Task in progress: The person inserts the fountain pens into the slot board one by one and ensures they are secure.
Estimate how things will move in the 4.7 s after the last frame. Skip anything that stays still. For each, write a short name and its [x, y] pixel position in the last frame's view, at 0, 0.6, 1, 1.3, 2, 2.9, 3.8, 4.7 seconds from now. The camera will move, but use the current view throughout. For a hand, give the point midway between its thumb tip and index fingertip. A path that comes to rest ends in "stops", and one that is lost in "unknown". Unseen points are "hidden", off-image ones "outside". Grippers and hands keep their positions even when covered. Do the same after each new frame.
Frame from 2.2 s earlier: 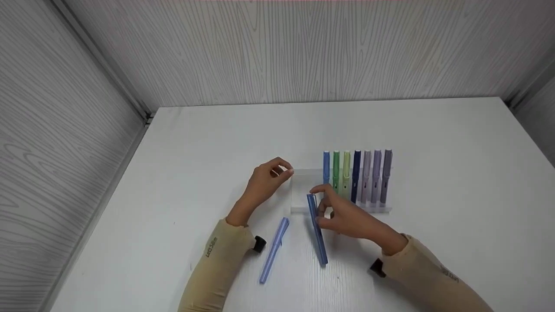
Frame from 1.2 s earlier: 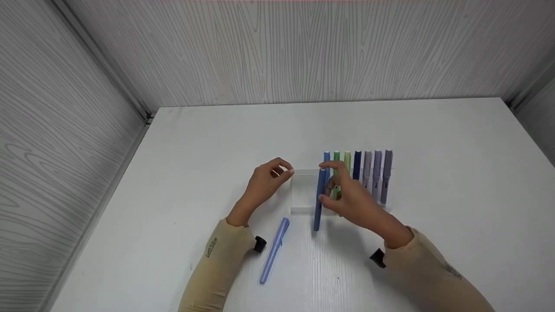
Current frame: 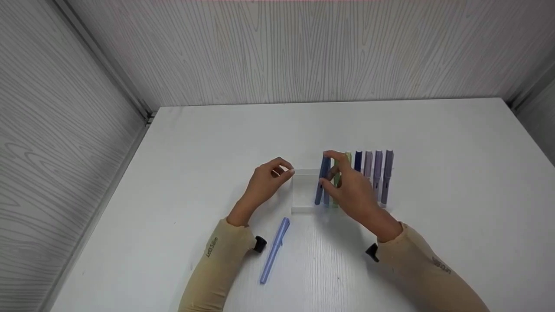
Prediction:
right hand: [318, 163] [315, 166] [315, 166] [314, 164] [312, 161] [304, 191] [285, 226] [281, 225]

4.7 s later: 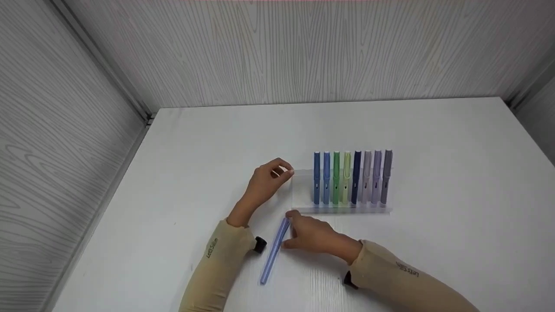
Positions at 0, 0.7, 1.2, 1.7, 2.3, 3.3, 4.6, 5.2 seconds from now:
light periwinkle fountain pen: [275, 250] [274, 251] [277, 250] [277, 251] [286, 248] [300, 206] [309, 179] [310, 179]
right hand: [281, 226] [279, 227] [280, 225] [281, 226] [280, 221] [297, 181] [306, 162] [306, 165]

